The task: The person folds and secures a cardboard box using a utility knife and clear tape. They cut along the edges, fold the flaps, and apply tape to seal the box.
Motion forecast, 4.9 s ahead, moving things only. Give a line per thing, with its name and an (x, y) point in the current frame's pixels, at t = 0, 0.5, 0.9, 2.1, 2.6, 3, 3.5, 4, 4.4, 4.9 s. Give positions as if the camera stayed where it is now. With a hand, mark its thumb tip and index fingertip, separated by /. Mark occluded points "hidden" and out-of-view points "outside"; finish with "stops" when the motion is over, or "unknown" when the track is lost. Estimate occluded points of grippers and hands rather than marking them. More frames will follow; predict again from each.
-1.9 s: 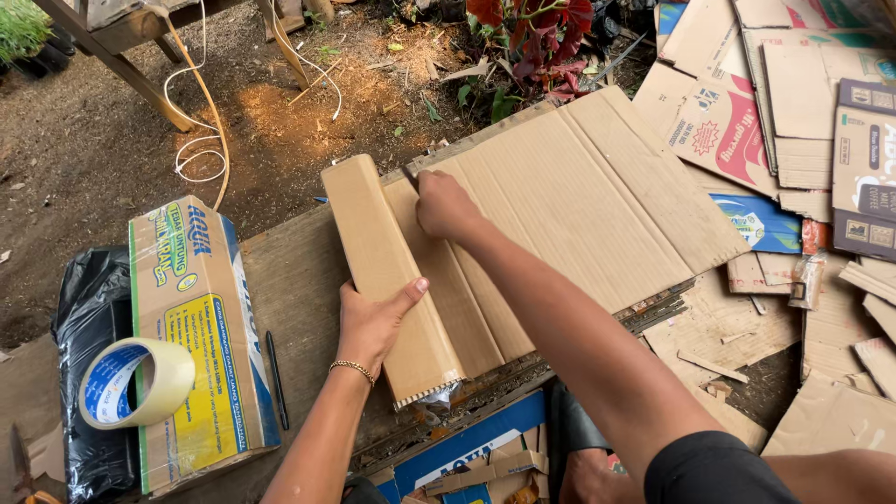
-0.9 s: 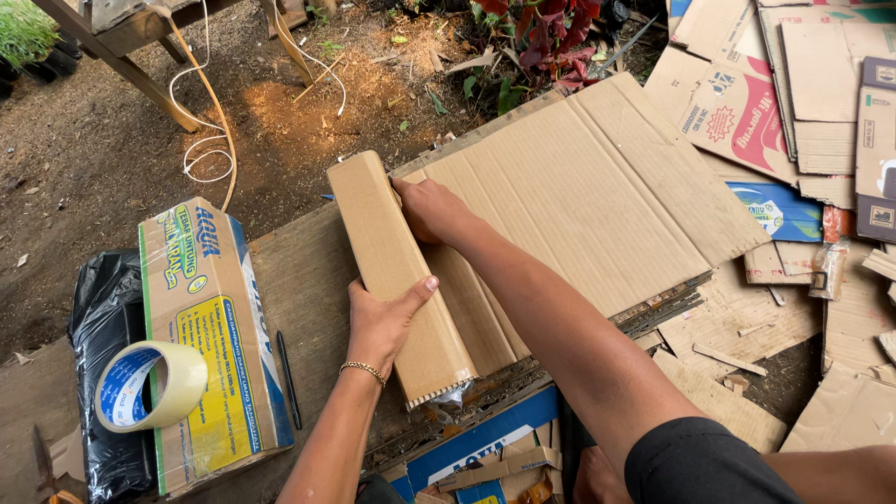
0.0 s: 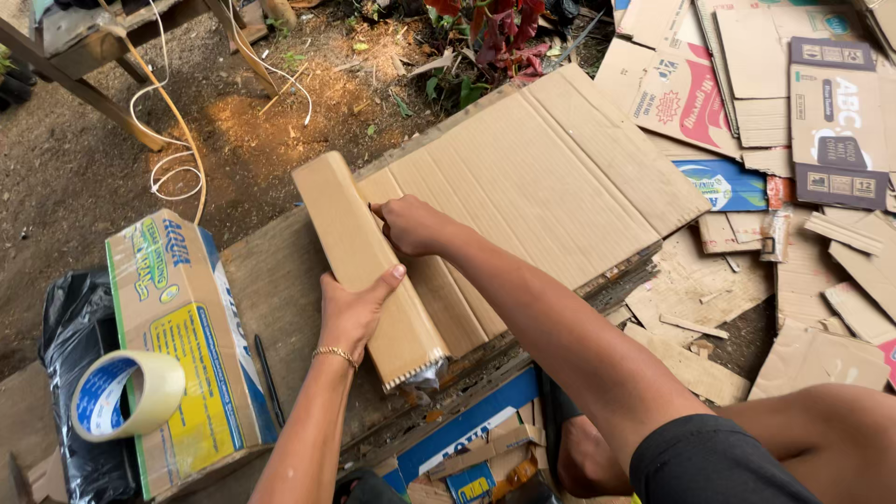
metal utility knife blade: (375, 210) (375, 189) (362, 188) (411, 229) (420, 232) (415, 230) (390, 205) (371, 188) stops
left hand: (402, 267)/(354, 269) (401, 269)/(357, 273) (397, 278)/(368, 279) (391, 272)/(329, 267) (313, 333)/(338, 283) (419, 295)/(322, 284) (413, 308)/(321, 274) stops
right hand: (388, 229)/(371, 208) (388, 212)/(372, 182) (375, 202)/(365, 185) (425, 238)/(420, 214) (425, 250)/(422, 223) (423, 251)/(422, 224) (401, 211)/(391, 191) (383, 195)/(373, 183) (377, 191)/(370, 179) (377, 200)/(371, 183)

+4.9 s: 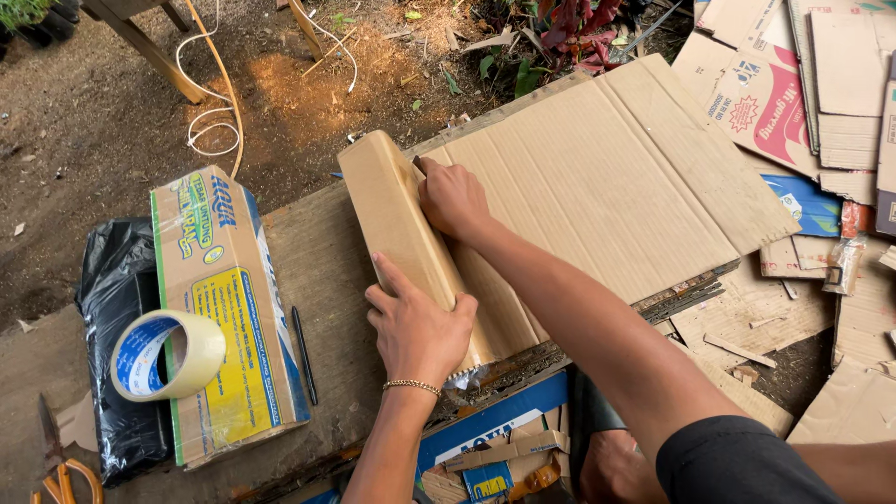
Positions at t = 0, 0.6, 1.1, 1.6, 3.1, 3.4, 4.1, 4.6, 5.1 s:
metal utility knife blade: (421, 165) (418, 166) (416, 165) (410, 162) (433, 211) (441, 220) (462, 258) (468, 286) (487, 332)
left hand: (464, 299)/(369, 258) (464, 297)/(368, 257) (466, 298)/(371, 260) (466, 297)/(370, 256) (469, 290)/(370, 251) (473, 286)/(370, 246) (461, 290)/(364, 246) (458, 285)/(362, 240) (459, 280)/(361, 239)
right hand: (426, 181)/(422, 162) (425, 180)/(420, 162) (423, 183)/(416, 168) (429, 171)/(432, 175) (445, 223)/(442, 217) (453, 239)/(444, 228) (482, 272)/(460, 254) (485, 308)/(467, 287) (507, 361)/(486, 337)

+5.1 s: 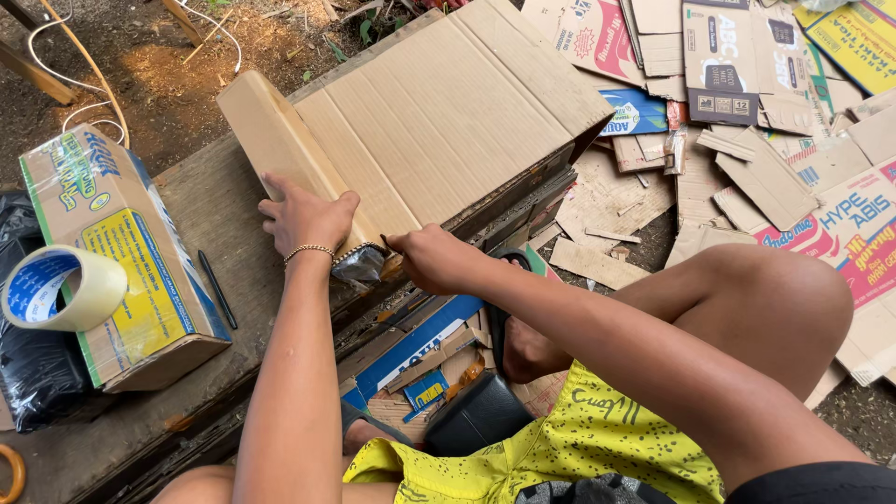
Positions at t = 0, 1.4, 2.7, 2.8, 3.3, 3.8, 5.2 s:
long brown cardboard-wrapped package: (298, 168) (318, 167) (338, 149) (340, 149) (358, 142) (358, 145) (358, 190)
metal utility knife blade: (389, 242) (464, 105) stops
left hand: (355, 200)/(255, 177) (377, 208)/(264, 168) (350, 186)/(324, 158) (354, 179)/(327, 154) (389, 164)/(329, 159) (384, 172)/(329, 164) (327, 118)/(291, 104)
right hand: (407, 258)/(388, 245) (322, 174)/(365, 176) (356, 167)/(364, 141) (366, 166)/(372, 153) (399, 149)/(408, 173) (386, 149)/(377, 108) (363, 179)/(357, 139)

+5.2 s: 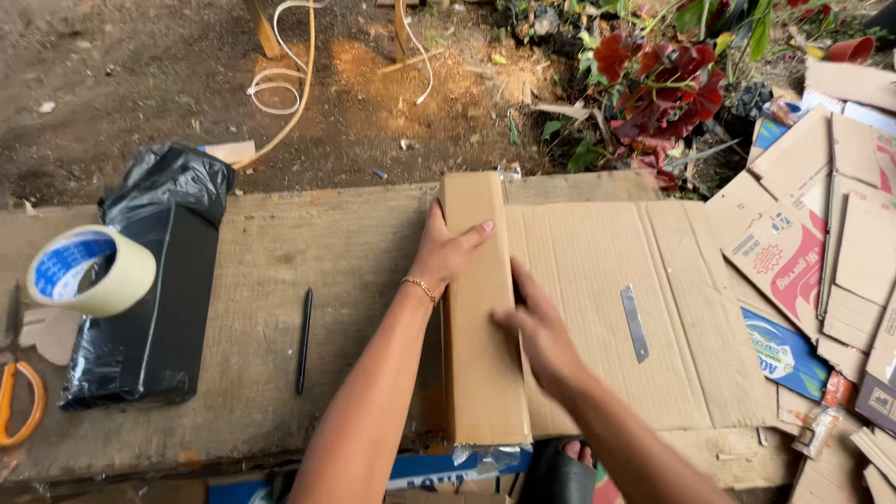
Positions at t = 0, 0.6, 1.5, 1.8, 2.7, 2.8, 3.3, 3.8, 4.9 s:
long brown cardboard-wrapped package: (482, 305) (483, 312) (463, 283) (455, 268) (456, 271) (457, 271) (450, 285) (446, 280) (452, 277)
metal utility knife blade: (634, 323) (634, 323) (634, 323) (634, 323) (634, 323) (634, 323) (634, 323) (634, 323) (529, 270)
left hand: (492, 222)/(465, 186) (476, 234)/(450, 190) (447, 191)/(416, 160) (481, 337)/(418, 271) (433, 330)/(411, 279) (433, 332)/(410, 277) (451, 325)/(413, 280) (472, 269)/(421, 257) (472, 261)/(425, 252)
right hand: (499, 310)/(510, 258) (490, 218)/(492, 193) (472, 190)/(473, 166) (469, 182)/(475, 165) (477, 335)/(490, 268) (477, 332)/(488, 266) (473, 347)/(484, 280) (503, 319)/(505, 287) (532, 290)/(535, 282)

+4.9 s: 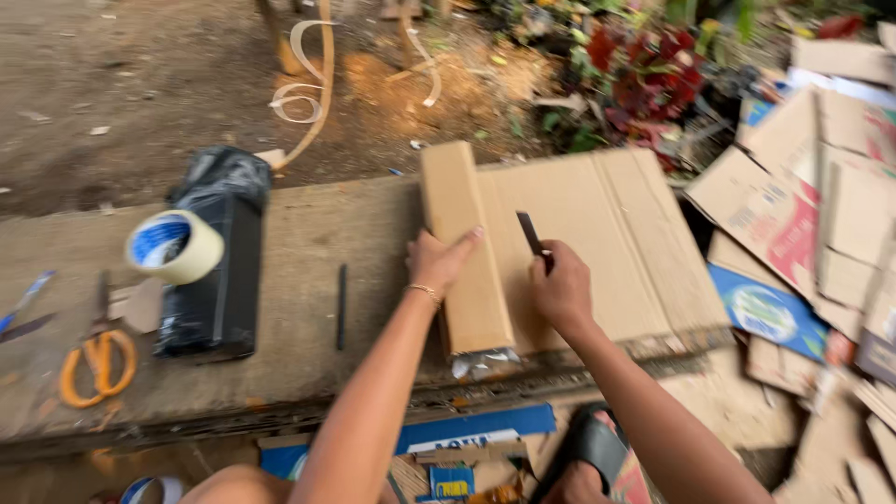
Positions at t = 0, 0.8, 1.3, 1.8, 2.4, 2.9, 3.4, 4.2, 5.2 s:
metal utility knife blade: (533, 239) (516, 249) (515, 252) (519, 255) (519, 255) (517, 253) (515, 253) (522, 249) (480, 178)
right hand: (538, 259)/(541, 253) (530, 267)/(533, 255) (528, 271)/(532, 261) (518, 276)/(540, 238) (505, 308)/(532, 241) (533, 272)/(539, 264) (531, 269)/(533, 264) (541, 256)/(544, 250) (480, 183)/(477, 172)

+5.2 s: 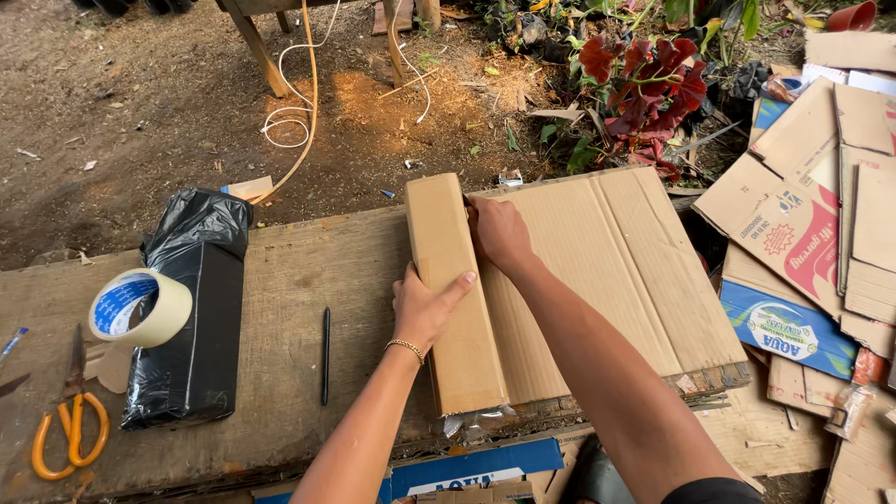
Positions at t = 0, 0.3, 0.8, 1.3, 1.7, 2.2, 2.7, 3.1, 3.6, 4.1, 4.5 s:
long brown cardboard-wrapped package: (455, 294) (456, 292) (455, 288) (454, 276) (456, 270) (456, 269) (455, 269) (458, 277) stops
metal utility knife blade: (470, 204) (470, 204) (472, 207) (487, 263) (505, 326) (517, 398) (539, 426) (639, 282) (656, 296) stops
left hand: (476, 278)/(429, 263) (478, 278)/(425, 263) (479, 278)/(426, 262) (479, 267)/(424, 259) (481, 261)/(425, 257) (479, 260)/(424, 256) (476, 262)/(423, 256) (477, 263)/(419, 254) (482, 260)/(428, 244) (422, 283)/(418, 260) (427, 282)/(417, 259)
right hand: (471, 209)/(468, 197) (472, 209)/(470, 209) (478, 208)/(471, 211) (490, 264)/(481, 257) (508, 326)/(497, 315) (521, 400)/(511, 380) (557, 442)/(547, 414) (650, 300)/(644, 267) (482, 278)/(494, 292) (482, 270)/(496, 296) (488, 273)/(499, 299)

